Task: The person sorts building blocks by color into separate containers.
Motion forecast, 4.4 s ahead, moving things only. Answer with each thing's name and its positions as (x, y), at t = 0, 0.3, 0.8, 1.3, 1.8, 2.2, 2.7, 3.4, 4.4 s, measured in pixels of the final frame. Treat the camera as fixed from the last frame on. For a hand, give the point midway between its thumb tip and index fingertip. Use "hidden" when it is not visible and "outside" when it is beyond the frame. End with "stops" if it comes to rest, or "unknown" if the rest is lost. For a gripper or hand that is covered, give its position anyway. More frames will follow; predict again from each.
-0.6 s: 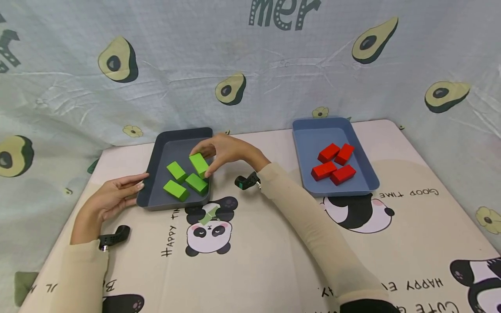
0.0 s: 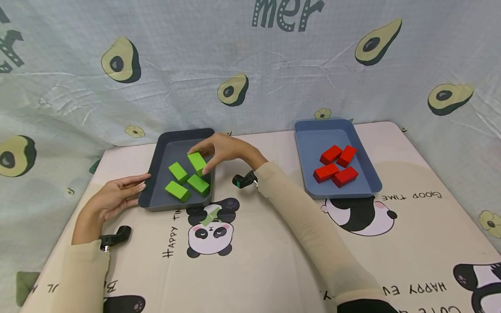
right hand: (193, 164) (192, 162) (190, 160) (188, 161) (187, 159) (184, 160) (183, 161) (180, 163) (193, 153)

